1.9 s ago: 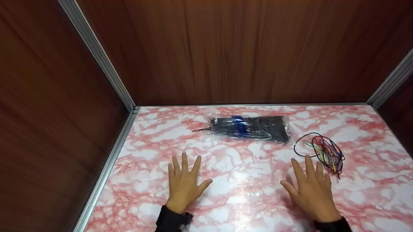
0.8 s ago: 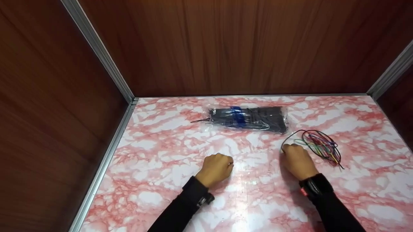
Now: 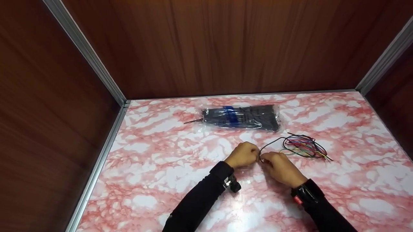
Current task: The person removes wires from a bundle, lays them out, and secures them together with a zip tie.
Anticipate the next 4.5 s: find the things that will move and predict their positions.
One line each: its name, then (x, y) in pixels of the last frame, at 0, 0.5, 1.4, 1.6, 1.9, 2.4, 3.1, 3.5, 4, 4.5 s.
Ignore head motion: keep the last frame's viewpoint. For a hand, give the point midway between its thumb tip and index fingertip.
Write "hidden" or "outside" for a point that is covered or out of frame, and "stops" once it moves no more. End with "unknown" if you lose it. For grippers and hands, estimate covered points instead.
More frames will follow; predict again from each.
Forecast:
bundle of colored wires: (306, 146) (306, 147) (315, 129) stops
black wire: (287, 138) (284, 141) (281, 140) (269, 142) (258, 143) (240, 147) (240, 153) stops
left hand: (262, 153) (260, 151) (230, 154) (217, 152) (203, 151) (185, 154) (183, 152) (187, 156) (185, 155) (182, 156)
right hand: (264, 161) (271, 145) (298, 140) (296, 140) (290, 139) (298, 144) (304, 153) (305, 154) (306, 158) (307, 159)

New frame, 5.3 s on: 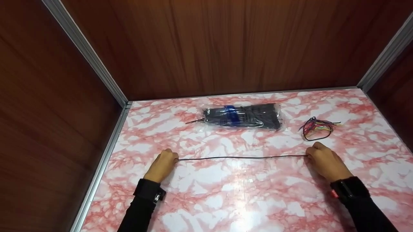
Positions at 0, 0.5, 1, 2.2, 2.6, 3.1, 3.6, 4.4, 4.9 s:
bundle of colored wires: (318, 128) (318, 128) (318, 128) (317, 125) (317, 122) (319, 124) (320, 125) (301, 127) (300, 127)
black wire: (315, 140) (315, 140) hidden (301, 128) (303, 119) (302, 117) (296, 113) (282, 120) (280, 125)
left hand: (180, 159) (185, 157) (189, 152) (202, 156) (203, 156) (210, 154) (219, 150) (257, 132) (249, 135)
right hand: (309, 156) (308, 155) (311, 138) (308, 134) (309, 126) (303, 124) (294, 120) (271, 125) (267, 128)

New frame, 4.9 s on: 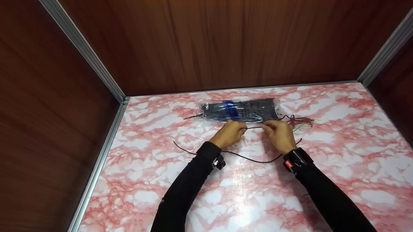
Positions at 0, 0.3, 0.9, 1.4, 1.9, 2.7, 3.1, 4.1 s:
bundle of colored wires: (299, 122) (299, 122) (307, 118) (314, 116) (317, 123) stops
black wire: (279, 120) (277, 124) (264, 129) (229, 141) (233, 148) (240, 145) (240, 153) (238, 154)
left hand: (248, 130) (247, 131) (229, 132) (203, 137) (216, 139) (203, 146) (200, 153) (195, 154)
right hand: (265, 123) (272, 130) (293, 129) (306, 126) (263, 134) (291, 143) (289, 152) (292, 149)

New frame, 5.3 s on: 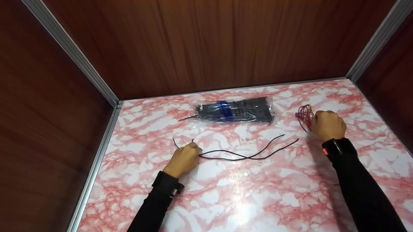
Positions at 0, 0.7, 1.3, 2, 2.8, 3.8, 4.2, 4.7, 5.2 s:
bundle of colored wires: (307, 117) (305, 117) (302, 116) (282, 114) (279, 111) (283, 112) (289, 114) (313, 121) (316, 120)
red wire: hidden hidden hidden hidden hidden (282, 99) (291, 102) (296, 120) (299, 123)
left hand: (202, 153) (204, 153) (204, 152) (225, 131) (280, 119) (279, 112) (278, 114) (277, 111) (270, 115)
right hand: (318, 117) (317, 120) (314, 115) (295, 115) (286, 118) (291, 123) (294, 126) (305, 122) (307, 124)

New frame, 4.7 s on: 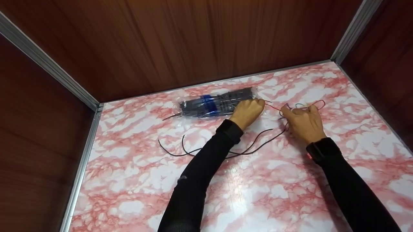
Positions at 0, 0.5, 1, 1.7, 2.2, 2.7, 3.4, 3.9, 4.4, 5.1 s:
bundle of colored wires: (298, 110) (303, 107) (327, 114) (305, 114) (301, 110) (286, 117) (288, 117) (285, 120) (301, 123) (301, 123)
red wire: (281, 110) (284, 113) (283, 120) (278, 121) (274, 115) (274, 120) (267, 116) (263, 112) (264, 115) (238, 116)
left hand: (261, 102) (254, 107) (238, 117) (226, 126) (220, 118) (225, 118) (218, 112) (226, 113) (223, 118) (197, 119)
right hand: (290, 111) (293, 113) (299, 115) (302, 115) (299, 105) (290, 114) (290, 115) (292, 109) (303, 107) (286, 109)

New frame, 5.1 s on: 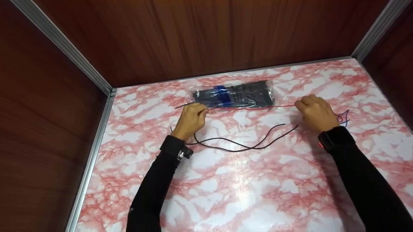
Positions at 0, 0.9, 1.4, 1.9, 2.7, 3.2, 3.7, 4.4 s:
red wire: (253, 108) (242, 123) (242, 121) (253, 140) (239, 136) (243, 146) (243, 141) (246, 147)
left hand: (211, 109) (202, 122) (198, 121) (211, 141) (188, 141) (198, 146) (190, 143) (196, 146)
right hand: (303, 104) (292, 122) (293, 125) (302, 119) (293, 127) (296, 135) (301, 137) (301, 127)

